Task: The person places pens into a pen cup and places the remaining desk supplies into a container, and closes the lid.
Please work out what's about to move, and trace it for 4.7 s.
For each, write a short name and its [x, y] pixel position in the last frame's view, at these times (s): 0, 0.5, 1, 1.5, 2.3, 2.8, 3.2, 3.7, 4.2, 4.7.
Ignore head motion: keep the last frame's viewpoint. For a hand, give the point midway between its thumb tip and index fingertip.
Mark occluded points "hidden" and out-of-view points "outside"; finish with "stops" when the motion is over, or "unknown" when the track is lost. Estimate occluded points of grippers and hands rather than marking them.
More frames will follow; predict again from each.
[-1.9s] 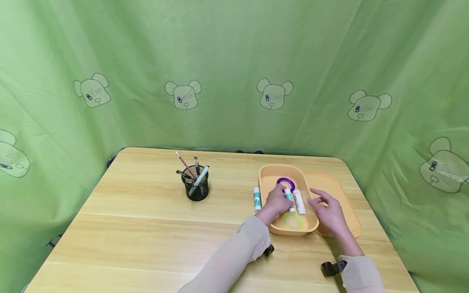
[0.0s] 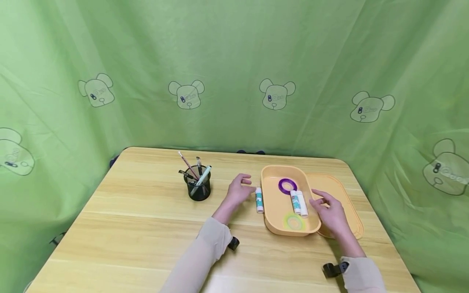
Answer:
white and teal glue stick: [259, 200] [259, 200] [259, 200] [258, 200] [255, 189] [258, 184] [260, 183] [270, 184] [280, 185] [286, 187]
left hand: [265, 181] [269, 191] [271, 194] [271, 195] [267, 183] [268, 177] [270, 178] [280, 179] [289, 180] [295, 181]

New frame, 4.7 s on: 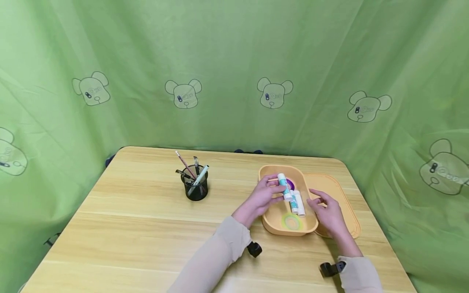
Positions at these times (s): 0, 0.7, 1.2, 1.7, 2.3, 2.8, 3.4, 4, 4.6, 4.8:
white and teal glue stick: [284, 187] [285, 192] [284, 197] stops
left hand: [294, 181] [297, 186] [293, 193] [295, 197] [296, 193] [297, 192] [294, 187] [280, 182] [274, 188] [273, 188]

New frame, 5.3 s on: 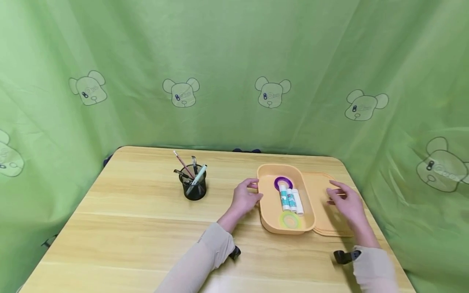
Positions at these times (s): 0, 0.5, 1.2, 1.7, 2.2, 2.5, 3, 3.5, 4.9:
orange plastic lid: [328, 203] [328, 203] [328, 203] [330, 199] [331, 198] [330, 196] [329, 195] [329, 194] [321, 184]
right hand: [339, 184] [357, 194] [355, 195] [357, 189] [362, 187] [364, 193] [364, 202] [367, 203] [352, 195]

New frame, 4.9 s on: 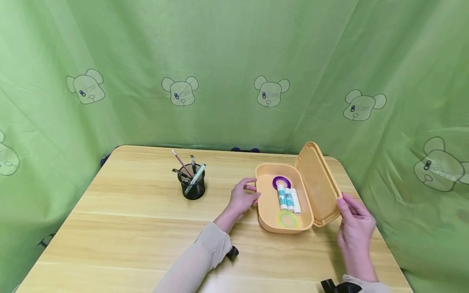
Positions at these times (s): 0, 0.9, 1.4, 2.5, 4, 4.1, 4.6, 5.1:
orange plastic lid: [320, 184] [299, 186] [296, 191] [294, 194] [294, 195] [294, 195] [294, 194] [287, 193]
left hand: [270, 186] [270, 186] [270, 186] [270, 186] [283, 188] [284, 189] [283, 188] [276, 186]
right hand: [350, 195] [310, 203] [298, 207] [285, 214] [328, 191] [328, 192] [327, 194] [321, 194]

